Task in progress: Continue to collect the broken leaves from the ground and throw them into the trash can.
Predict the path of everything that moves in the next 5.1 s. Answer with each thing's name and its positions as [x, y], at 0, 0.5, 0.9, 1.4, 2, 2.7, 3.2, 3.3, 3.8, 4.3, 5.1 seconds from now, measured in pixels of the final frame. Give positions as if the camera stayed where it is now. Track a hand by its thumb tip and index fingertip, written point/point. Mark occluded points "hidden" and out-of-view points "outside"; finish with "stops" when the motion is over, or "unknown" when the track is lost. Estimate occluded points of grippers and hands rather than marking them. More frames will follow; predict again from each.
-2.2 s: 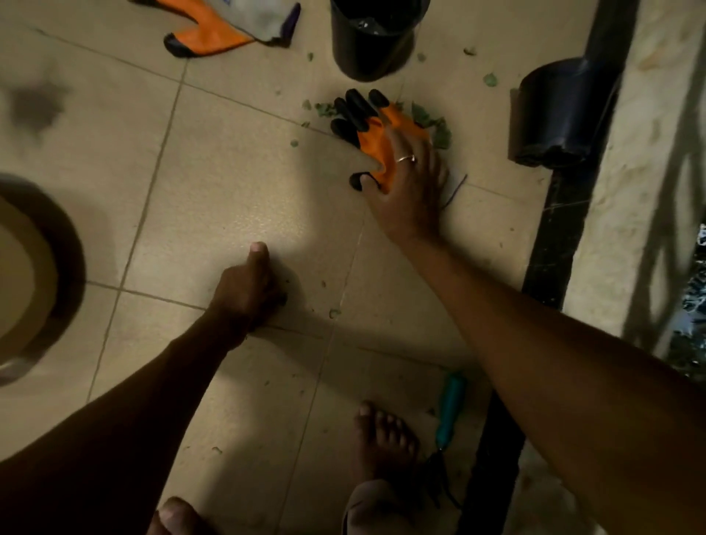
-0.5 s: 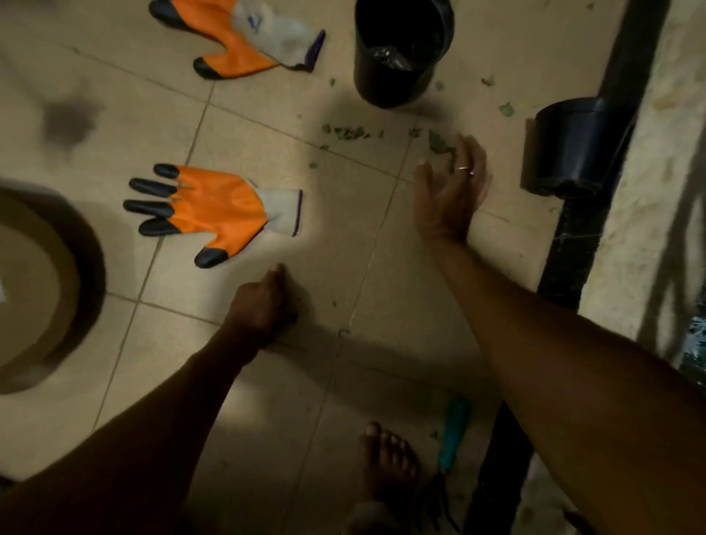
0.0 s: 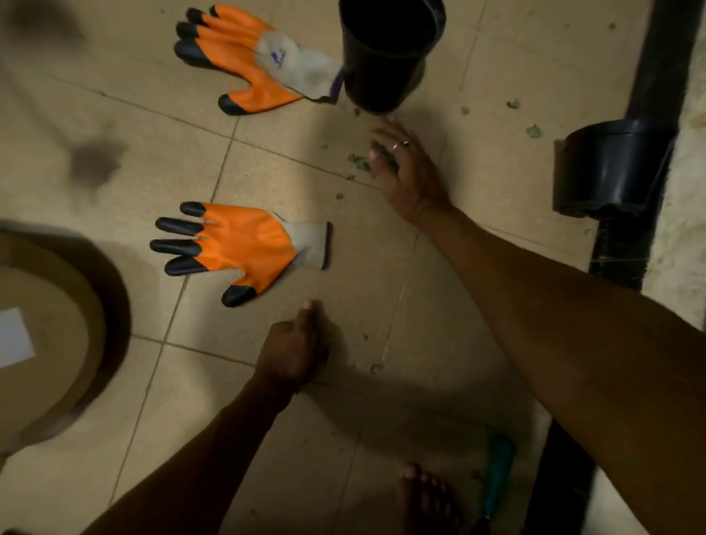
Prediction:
orange and grey gardening glove: [245, 247] [245, 247] [237, 255] [201, 229] stops
bunch of broken green leaves: [368, 161] [344, 267] [324, 357] [304, 358] [281, 360] [259, 371] [269, 379] [225, 439] [193, 493] [207, 487] [180, 423]
left hand: [310, 302]/[316, 336] [306, 299]/[319, 333] [286, 285]/[305, 323] [248, 287]/[279, 326] [228, 333]/[245, 372] [239, 413]/[227, 468] [207, 380]/[239, 427] [209, 373]/[257, 417] [204, 392]/[218, 442] [225, 378]/[257, 432] [193, 367]/[204, 363]
right hand: [367, 151]/[366, 135] [334, 240]/[320, 233] [357, 331]/[341, 315] [306, 352]/[291, 325] [298, 325]/[309, 294] [267, 379]/[249, 329] [265, 378]/[258, 371] [239, 398]/[233, 390] [219, 458]/[197, 455] [225, 448]/[218, 447] [227, 384]/[255, 329]

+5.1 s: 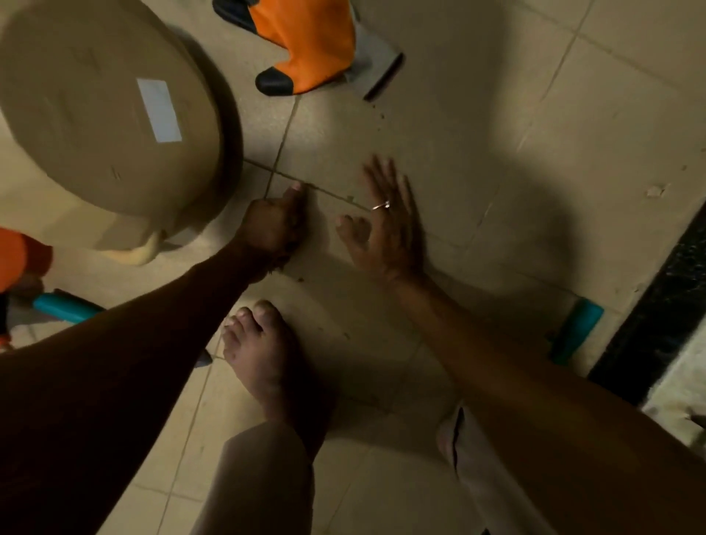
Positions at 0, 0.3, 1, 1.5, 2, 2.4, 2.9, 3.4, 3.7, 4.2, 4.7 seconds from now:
bunch of broken green leaves: [289, 248] [281, 273] [261, 333] [246, 377] [207, 389] [223, 423] [225, 429] [231, 451] stops
left hand: [301, 198]/[305, 202] [302, 182]/[306, 218] [293, 176]/[289, 214] [199, 320]/[232, 347] [149, 342]/[177, 364] [178, 373]/[202, 401] [176, 382]/[203, 408] [188, 403]/[213, 429] stops
right hand: [337, 214]/[364, 165] [337, 285]/[322, 244] [345, 246]/[348, 201] [257, 322]/[244, 288] [229, 347]/[207, 323] [260, 349]/[232, 336] [211, 384]/[202, 348] [216, 380]/[204, 351] [235, 404]/[235, 391] [223, 394]/[220, 352] [244, 387]/[215, 360]

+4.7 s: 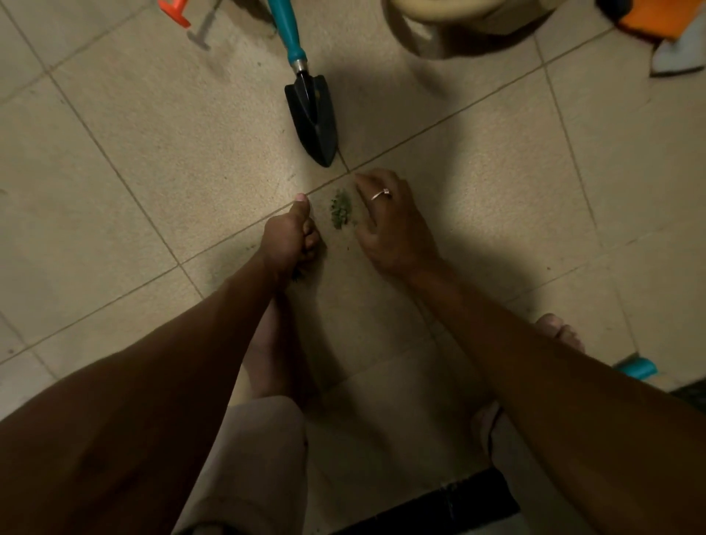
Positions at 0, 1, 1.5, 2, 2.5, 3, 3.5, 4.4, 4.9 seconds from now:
bunch of broken green leaves: [302, 263] [331, 282] [351, 280] [295, 263] [285, 249] [286, 249] [288, 243] [243, 294] [245, 314]
left hand: [300, 193]/[307, 234] [326, 217]/[342, 253] [370, 228]/[388, 240] [300, 201]/[305, 228] [293, 191]/[291, 223] [293, 189]/[293, 222] [295, 192]/[296, 225] [212, 236]/[235, 266] [223, 253]/[245, 288]
right hand: [361, 216]/[360, 172] [362, 256]/[369, 247] [373, 258]/[367, 260] [357, 257]/[374, 212] [333, 230]/[355, 155] [347, 241]/[330, 217] [318, 228]/[344, 192] [310, 234]/[308, 231] [337, 254]/[342, 260]

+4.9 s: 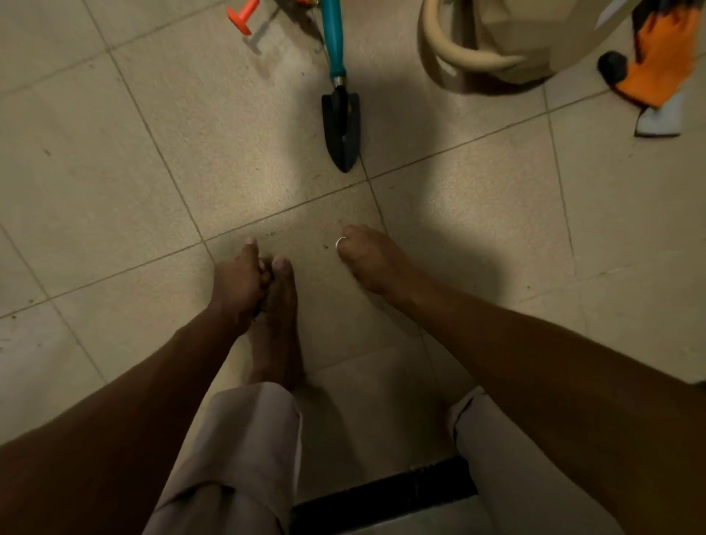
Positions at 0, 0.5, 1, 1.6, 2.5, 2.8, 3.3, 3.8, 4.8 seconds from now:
bunch of broken green leaves: [263, 293] [380, 271] [556, 273] outside outside outside outside outside outside
left hand: [249, 237]/[266, 270] [374, 194]/[411, 256] [587, 156]/[576, 249] outside outside outside outside outside outside
right hand: [348, 251]/[351, 257] [388, 235]/[399, 232] [616, 257]/[606, 241] outside outside unknown

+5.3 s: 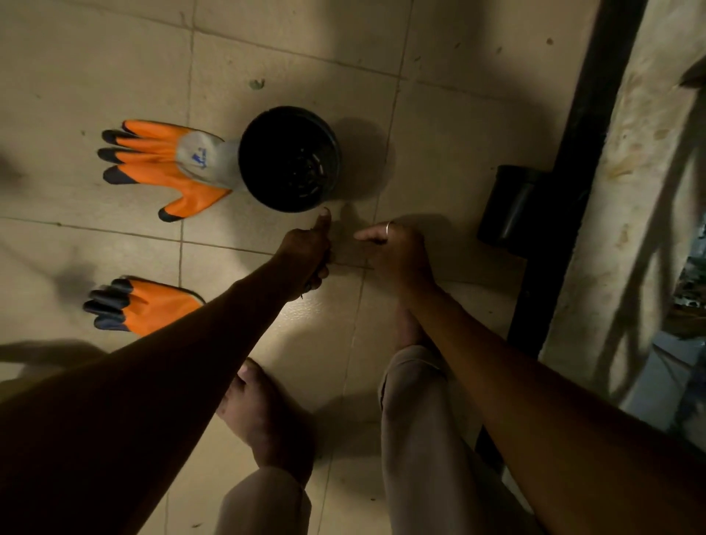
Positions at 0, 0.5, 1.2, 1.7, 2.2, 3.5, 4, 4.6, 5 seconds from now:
bunch of broken green leaves: [312, 279] [281, 288] [204, 257] [221, 254] [223, 261] [251, 450] hidden outside [417, 400]
left hand: [326, 209]/[334, 252] [296, 204]/[302, 256] [225, 190]/[216, 222] [238, 185]/[232, 221] [220, 180]/[229, 219] [280, 203]/[270, 345] unknown
right hand: [363, 242]/[360, 235] [299, 252]/[294, 261] [262, 91]/[247, 85] unknown

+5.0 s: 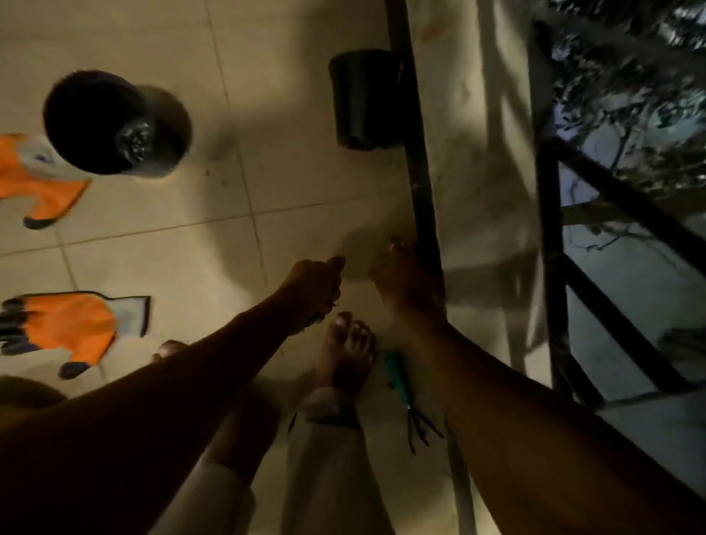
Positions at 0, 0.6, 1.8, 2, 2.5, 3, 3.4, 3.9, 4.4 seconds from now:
bunch of broken green leaves: [322, 309] [289, 317] hidden hidden hidden hidden hidden hidden outside
left hand: [341, 256]/[337, 286] [311, 256]/[306, 287] unknown
right hand: [374, 265]/[388, 250] [396, 263]/[387, 262] unknown

